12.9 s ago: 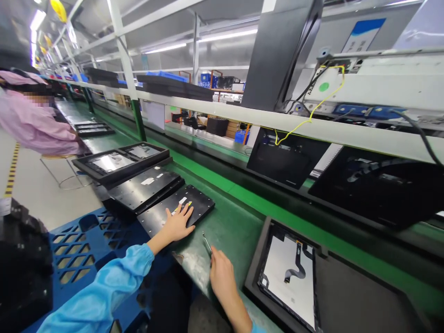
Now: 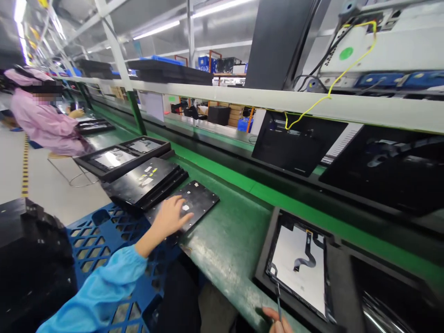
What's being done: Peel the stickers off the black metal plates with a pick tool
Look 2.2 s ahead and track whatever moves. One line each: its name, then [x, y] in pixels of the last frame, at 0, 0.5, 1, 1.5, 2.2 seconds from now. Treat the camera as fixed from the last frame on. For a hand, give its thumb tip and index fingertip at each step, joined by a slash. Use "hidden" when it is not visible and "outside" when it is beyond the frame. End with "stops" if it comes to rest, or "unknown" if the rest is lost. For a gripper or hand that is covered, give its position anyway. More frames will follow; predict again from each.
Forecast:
metal pick tool: hidden [236, 332] [216, 296] [203, 293] [202, 288]
black metal plate with round white sticker: [185, 209] [186, 229] [195, 236] [193, 240] [193, 240]
left hand: [189, 208]/[183, 198] [204, 216]/[194, 202] [207, 267]/[212, 238] [193, 275]/[207, 252] [193, 269]/[205, 251]

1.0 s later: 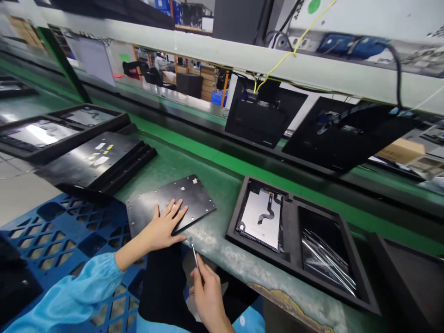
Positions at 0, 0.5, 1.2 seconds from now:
metal pick tool: [194, 253] [182, 254] [181, 250]
left hand: [184, 233]/[188, 208] [171, 242]/[183, 221] [170, 237]/[181, 220]
right hand: [195, 268]/[192, 254] [185, 269]/[180, 258] [185, 266]/[182, 251]

